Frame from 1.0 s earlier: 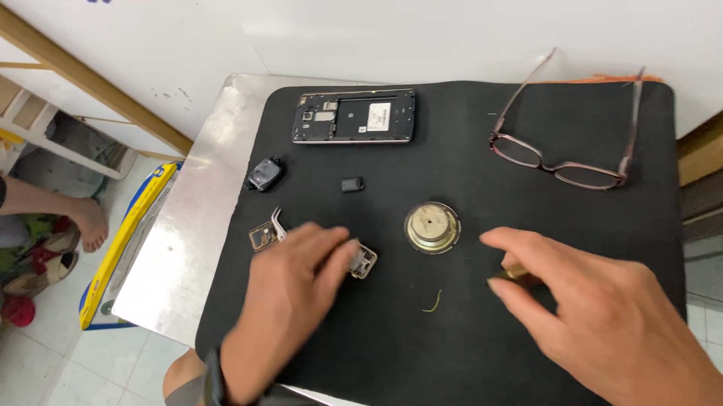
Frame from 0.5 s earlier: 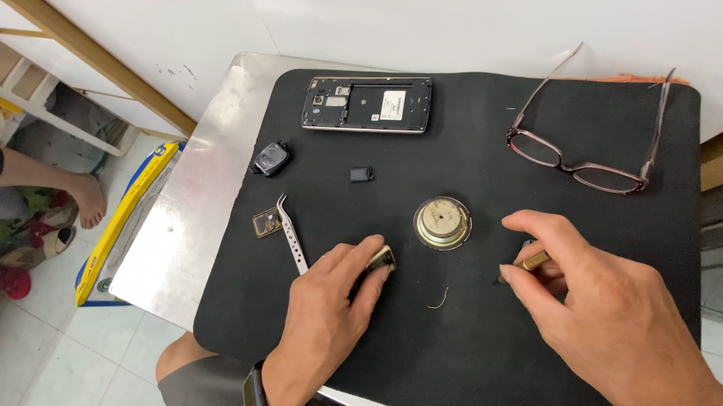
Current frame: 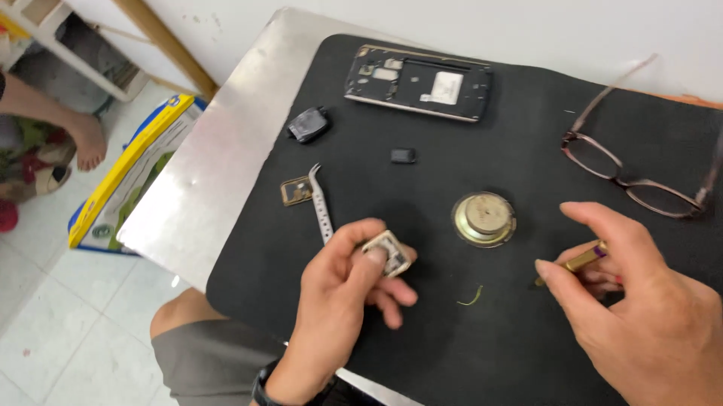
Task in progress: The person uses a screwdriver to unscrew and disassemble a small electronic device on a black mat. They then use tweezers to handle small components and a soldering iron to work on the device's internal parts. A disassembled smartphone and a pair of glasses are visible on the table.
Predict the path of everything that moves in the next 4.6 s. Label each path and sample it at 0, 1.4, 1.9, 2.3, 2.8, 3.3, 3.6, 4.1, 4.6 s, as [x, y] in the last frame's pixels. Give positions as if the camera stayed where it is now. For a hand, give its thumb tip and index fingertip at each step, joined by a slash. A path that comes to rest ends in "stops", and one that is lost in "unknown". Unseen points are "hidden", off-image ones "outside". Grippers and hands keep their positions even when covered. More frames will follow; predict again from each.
open gold smartwatch case: [386, 255] [357, 264] [382, 280] [378, 283] [377, 279] [377, 278] [375, 279] [359, 282] [362, 275]
gold precision screwdriver: [583, 259] [543, 268] [426, 295] [432, 295] [429, 293] [428, 296] [425, 296] [448, 287] [460, 283]
left hand: [380, 251]/[388, 235] [337, 253]/[374, 224] [357, 274]/[386, 240] [360, 280]/[364, 259] [350, 283]/[369, 247] [354, 276]/[374, 243] [354, 289]/[367, 246] [362, 282]/[357, 256] [367, 280]/[357, 249]
right hand: [552, 264]/[572, 208] [538, 232]/[543, 235] [420, 299]/[390, 235] [415, 303]/[394, 247] [416, 290]/[398, 250] [413, 294]/[399, 250] [410, 293]/[396, 251] [430, 279]/[417, 228] [450, 286]/[422, 228]

